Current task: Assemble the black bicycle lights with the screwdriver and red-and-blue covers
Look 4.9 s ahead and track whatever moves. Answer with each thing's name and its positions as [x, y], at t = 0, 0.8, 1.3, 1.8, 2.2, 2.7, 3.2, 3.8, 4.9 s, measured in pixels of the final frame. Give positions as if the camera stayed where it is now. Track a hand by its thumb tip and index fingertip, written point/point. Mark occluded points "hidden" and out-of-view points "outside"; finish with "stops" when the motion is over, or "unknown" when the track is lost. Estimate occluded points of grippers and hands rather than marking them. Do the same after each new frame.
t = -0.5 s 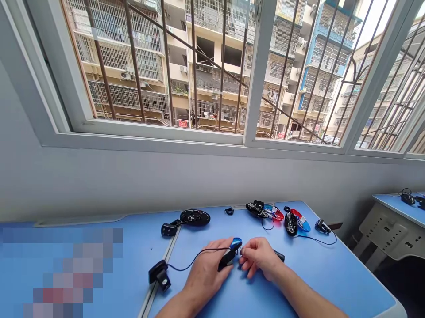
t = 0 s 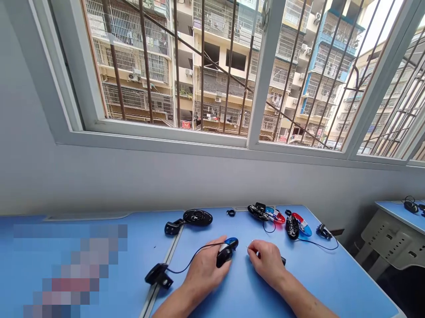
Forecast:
black bicycle light body with wired switch: [226, 254] [227, 254] [228, 256] [246, 248] [239, 272] [237, 266] [238, 263] [236, 265] [240, 267]
black-handled screwdriver: [283, 261] [283, 261] [283, 261] [283, 261] [283, 261] [274, 249] [272, 232] [281, 229] [280, 226]
left hand: [224, 259]/[231, 244] [230, 243]/[230, 247] [229, 250]/[231, 244] [239, 268]/[243, 247] [230, 289]/[244, 254] [226, 280]/[239, 255] [233, 279]/[240, 250] [229, 279]/[238, 261] [231, 285]/[241, 261]
right hand: [252, 251]/[247, 256] [275, 237]/[272, 241] [267, 234]/[265, 238] [242, 264]/[244, 237] [248, 296]/[233, 248] [281, 261]/[280, 259] [269, 234]/[268, 232] [276, 238]/[274, 232] [264, 246]/[262, 241]

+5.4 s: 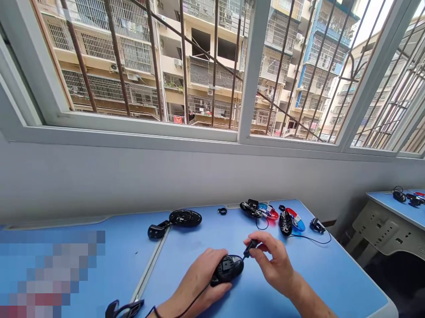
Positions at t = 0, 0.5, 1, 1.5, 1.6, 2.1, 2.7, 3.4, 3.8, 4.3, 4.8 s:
right hand: [254, 250]/[248, 240] [251, 247]/[247, 234] [253, 243]/[251, 230] [247, 243]/[246, 233] [247, 246]/[244, 236] [249, 239]/[247, 229] [249, 250]/[245, 242] [254, 243]/[252, 236] [256, 242]/[253, 238] [256, 242]/[255, 234] [256, 245]/[255, 240]

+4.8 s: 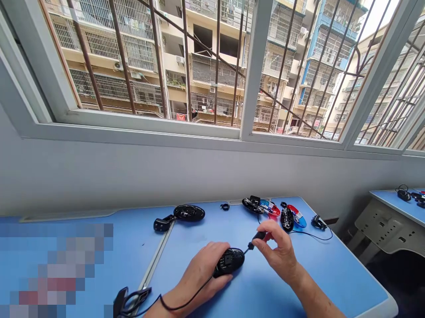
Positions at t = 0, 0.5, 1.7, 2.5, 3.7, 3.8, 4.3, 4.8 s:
right hand: [257, 239]/[257, 234] [254, 239]/[254, 230] [255, 240]/[253, 231] [257, 238]/[253, 229] [255, 239]/[253, 230] [258, 237]/[255, 228] [259, 234]/[254, 221] [258, 234]/[261, 228]

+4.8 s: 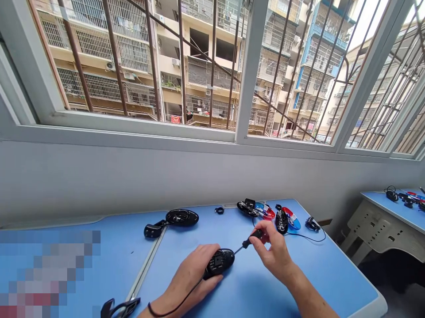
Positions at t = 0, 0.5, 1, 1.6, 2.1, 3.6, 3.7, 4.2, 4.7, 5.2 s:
red-and-blue light cover: hidden hidden hidden hidden hidden [228, 243] [230, 243] [225, 246] [226, 249] [224, 251]
black-handled screwdriver: [251, 239] [251, 241] [256, 254] [256, 259] hidden hidden hidden hidden hidden hidden
left hand: [215, 277]/[222, 259] [216, 278]/[223, 261] [212, 273]/[220, 254] [212, 273]/[219, 254] [214, 260]/[227, 245] [216, 268]/[227, 245] [215, 269]/[229, 244] [205, 268]/[229, 239] [210, 272]/[230, 241] [200, 282]/[224, 241]
right hand: [253, 239]/[256, 233] [254, 239]/[252, 232] [270, 258]/[263, 262] [266, 272]/[266, 267] [233, 255]/[231, 248] [233, 250]/[232, 247] [235, 250]/[232, 246] [235, 245]/[230, 245] [237, 244]/[235, 250] [234, 250]/[239, 253]

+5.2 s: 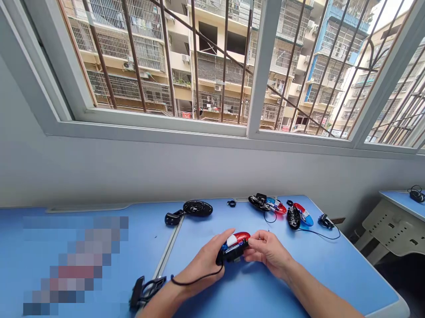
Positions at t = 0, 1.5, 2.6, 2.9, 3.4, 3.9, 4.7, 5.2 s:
black bicycle light body with wired switch: [234, 251] [235, 247] [231, 260] [230, 261] [226, 266] [226, 266] [230, 260] [228, 252]
red-and-blue light cover: [236, 239] [236, 234] [222, 227] [228, 227] [231, 229] [233, 233] [243, 207] [245, 206]
left hand: [215, 266]/[236, 231] [227, 235]/[235, 228] [219, 219]/[219, 226] [225, 217]/[224, 227] [223, 219]/[224, 231] [224, 220]/[225, 233] [233, 280]/[239, 236] [225, 265]/[235, 245]
right hand: [247, 239]/[251, 242] [250, 243]/[254, 241] [245, 257]/[250, 246] [244, 272]/[243, 254] [251, 256]/[247, 242] [240, 244]/[233, 235] [245, 215]/[249, 215] [248, 215]/[250, 214]

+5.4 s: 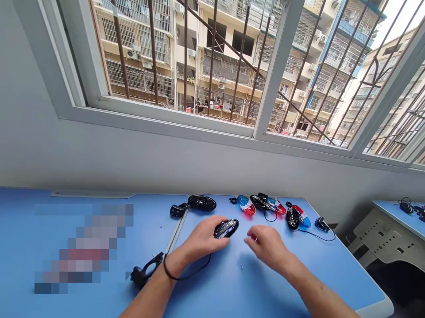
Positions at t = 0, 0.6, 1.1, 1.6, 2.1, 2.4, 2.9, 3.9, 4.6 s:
black bicycle light body with wired switch: [224, 231] [229, 237] [231, 240] [234, 242] [234, 243] [234, 242] [235, 242] [236, 243] [235, 251]
left hand: [226, 240]/[231, 230] [230, 246]/[233, 237] [230, 250]/[235, 240] [231, 252]/[236, 243] [230, 254]/[235, 246] [232, 253]/[239, 235] [236, 254]/[239, 226] [224, 254]/[237, 230] [234, 264]/[235, 240]
right hand: [246, 239]/[247, 239] [263, 232]/[259, 233] [271, 225]/[269, 227] [256, 208]/[254, 208] [243, 204]/[244, 200] [246, 203]/[247, 203] [244, 255]/[237, 237] [242, 258]/[241, 239] [239, 270]/[241, 249]

